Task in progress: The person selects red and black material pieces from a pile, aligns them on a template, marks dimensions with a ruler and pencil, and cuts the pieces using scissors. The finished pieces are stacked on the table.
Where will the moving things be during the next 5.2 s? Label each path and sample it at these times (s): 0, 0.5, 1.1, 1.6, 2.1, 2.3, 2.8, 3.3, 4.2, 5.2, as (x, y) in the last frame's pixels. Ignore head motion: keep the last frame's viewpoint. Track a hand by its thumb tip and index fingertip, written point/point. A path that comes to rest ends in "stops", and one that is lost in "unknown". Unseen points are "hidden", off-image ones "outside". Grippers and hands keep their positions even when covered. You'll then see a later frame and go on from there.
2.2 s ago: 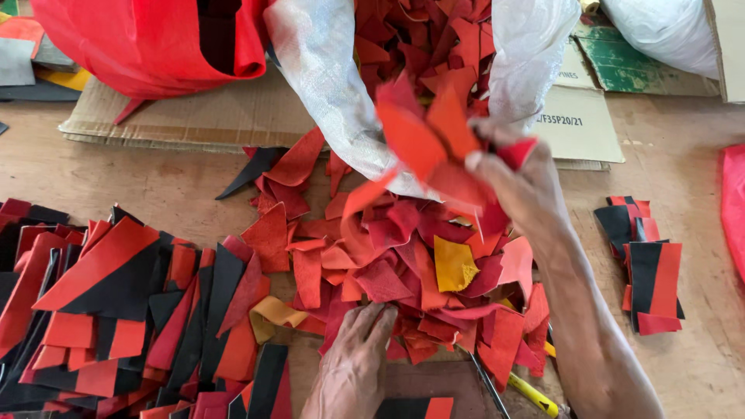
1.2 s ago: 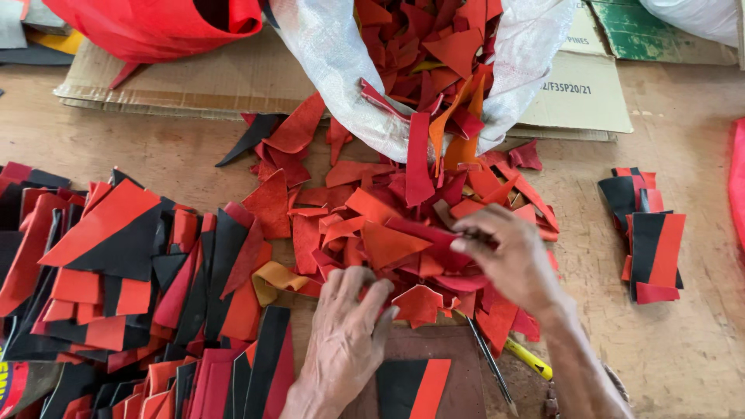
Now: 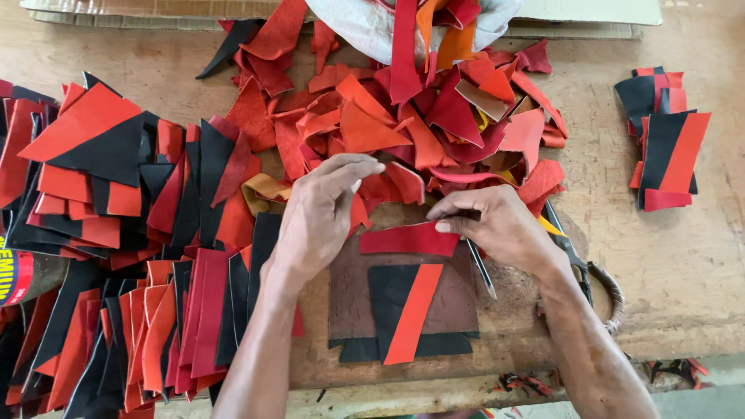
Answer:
black and orange leather panel: (404, 308) (404, 308) (418, 302) (417, 293) (407, 299) (407, 299) (407, 299) (407, 299) (421, 312) (364, 299)
long crimson leather strip: (410, 240) (402, 242) (400, 246) (400, 245) (398, 238) (398, 238) (398, 238) (396, 251) (411, 230) (429, 206)
left hand: (349, 187)/(375, 167) (385, 316)/(386, 285) (425, 375)/(408, 306) (436, 366)/(434, 291) (420, 326)/(401, 266) (312, 284)/(285, 252) (341, 278)/(327, 252) (376, 297)/(371, 278) (409, 335)/(395, 264) (316, 320)/(304, 294)
right hand: (439, 228)/(431, 218) (437, 225)/(425, 215) (438, 230)/(422, 217) (435, 231)/(422, 218) (490, 213)/(467, 197) (526, 207)/(509, 195) (502, 243)/(503, 231) (428, 259)/(420, 223) (434, 235)/(434, 218) (357, 307)/(350, 250)

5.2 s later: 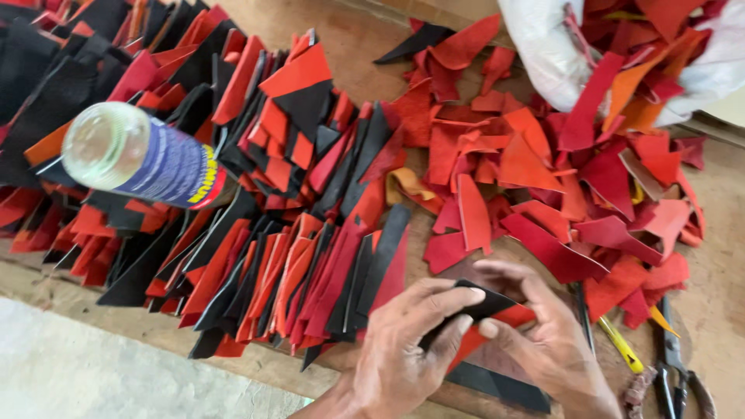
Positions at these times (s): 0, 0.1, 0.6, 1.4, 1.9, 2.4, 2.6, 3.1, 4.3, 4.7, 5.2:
black and orange leather panel: (483, 317) (455, 306) (234, 262) (241, 259) stops
crimson and black leather panel: (387, 265) (387, 265) (387, 265) (502, 276) (494, 344) (512, 334) (512, 334) (512, 334) (514, 338) stops
left hand: (461, 320)/(470, 294) (427, 312)/(431, 284) (202, 271)/(171, 234) (418, 303)/(395, 242) (481, 324)/(501, 281) (476, 305)/(506, 257) (476, 307)/(503, 254) (474, 304)/(493, 253) (489, 332)/(504, 273) (489, 349)/(501, 280) (489, 350)/(499, 284)
right hand: (486, 323)/(487, 266) (456, 318)/(456, 271) (392, 285)/(389, 221) (578, 280)/(581, 261) outside/(503, 408) (545, 377)/(557, 365) (491, 418)/(542, 343) outside/(527, 340) (518, 384)/(543, 340) (517, 387)/(539, 340) (514, 387)/(536, 340)

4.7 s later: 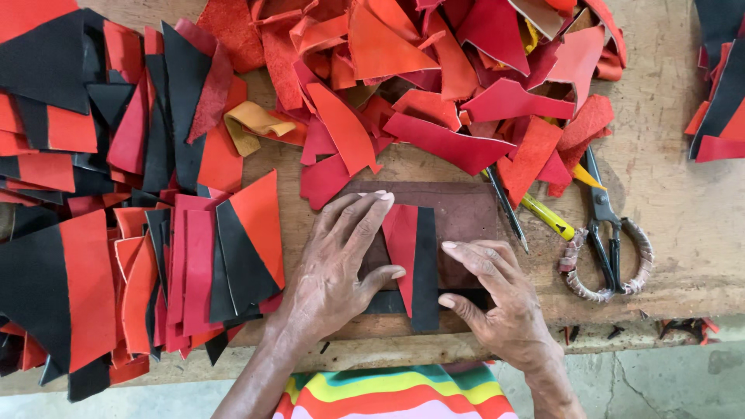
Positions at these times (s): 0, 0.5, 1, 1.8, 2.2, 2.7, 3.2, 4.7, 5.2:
left hand: (399, 275)/(385, 197) (398, 276)/(386, 202) (399, 276)/(387, 216) (393, 276)/(388, 226) (393, 280)/(388, 228) (398, 305)/(392, 236) (408, 306)/(397, 233) (408, 299)/(424, 255) (415, 295)/(427, 252)
right hand: (439, 300)/(450, 246) (438, 301)/(448, 247) (437, 300)/(447, 248) (432, 299)/(445, 248) (432, 307)/(441, 255) (434, 304)/(445, 253) (437, 303)/(444, 253) (487, 220)/(503, 185) (496, 157)/(497, 125)

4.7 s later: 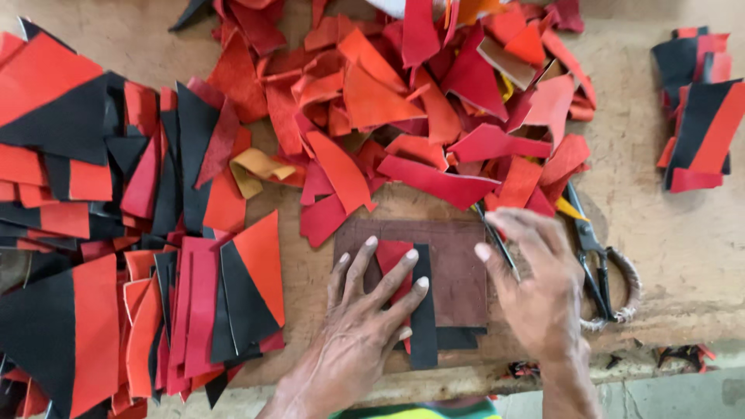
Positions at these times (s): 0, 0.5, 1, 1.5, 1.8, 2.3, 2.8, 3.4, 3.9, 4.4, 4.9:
tapered crimson leather scrap: (495, 144) (495, 144) (525, 105) (413, 213) (407, 216) (405, 221) (412, 220) (409, 218) (408, 216) (434, 175) (484, 58)
left hand: (408, 328)/(422, 285) (415, 324)/(424, 282) (402, 319)/(422, 272) (410, 321)/(428, 275) (410, 322)/(428, 275) (406, 318)/(430, 272) stops
right hand: (480, 250)/(492, 217) (484, 191)/(483, 163) (534, 121)/(550, 110) (434, 209)/(434, 192) (427, 212)/(427, 195) (423, 215)/(424, 199) (451, 249)/(445, 208) (448, 244)/(437, 210) (463, 229)/(457, 198) (485, 206)/(483, 180) (464, 197)/(469, 156)

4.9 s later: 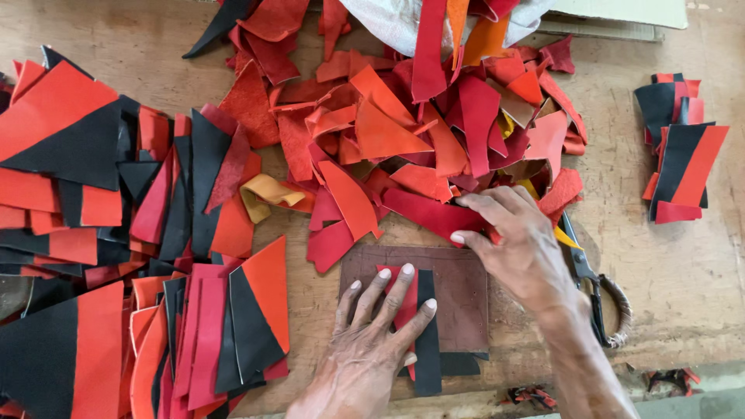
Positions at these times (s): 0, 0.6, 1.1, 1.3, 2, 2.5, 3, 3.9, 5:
long crimson leather strip: (435, 215) (400, 263) (381, 257) (383, 259) (366, 257) (386, 261) (505, 197) (524, 181) (524, 181)
small orange-red leather scrap: hidden hidden hidden hidden hidden hidden hidden (441, 166) (421, 223)
left hand: (415, 356)/(430, 307) (408, 349)/(428, 304) (410, 352)/(428, 303) (409, 350)/(428, 303) (400, 346)/(425, 305) (411, 361)/(427, 308) (414, 361)/(428, 311) stops
right hand: (458, 235)/(462, 198) (439, 236)/(430, 228) (422, 236)/(408, 220) (420, 238)/(406, 222) (373, 232)/(317, 219) (421, 271)/(413, 227) (517, 197)/(516, 167) (458, 151)/(450, 126) (420, 217)/(414, 186)

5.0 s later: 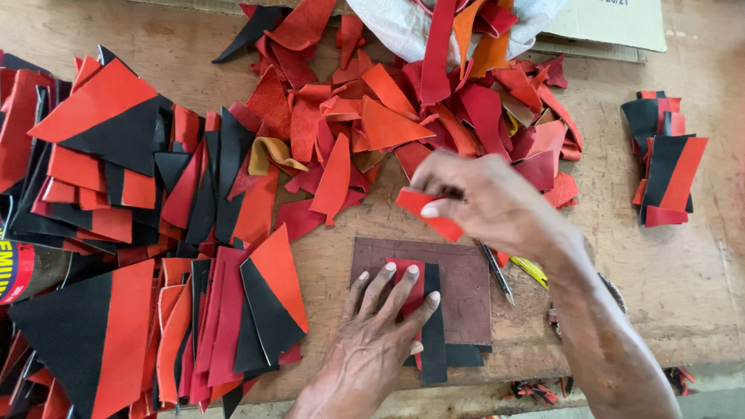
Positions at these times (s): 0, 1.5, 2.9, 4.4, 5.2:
small orange-red leather scrap: (428, 214) (406, 243) (406, 243) stops
left hand: (421, 346)/(433, 301) (418, 345)/(431, 295) (417, 344)/(431, 296) (428, 338)/(434, 280) (422, 335)/(435, 282)
right hand: (428, 208)/(422, 180) (423, 242)/(424, 222) (427, 240)/(429, 221) (451, 378)/(448, 347) (446, 380)/(450, 345)

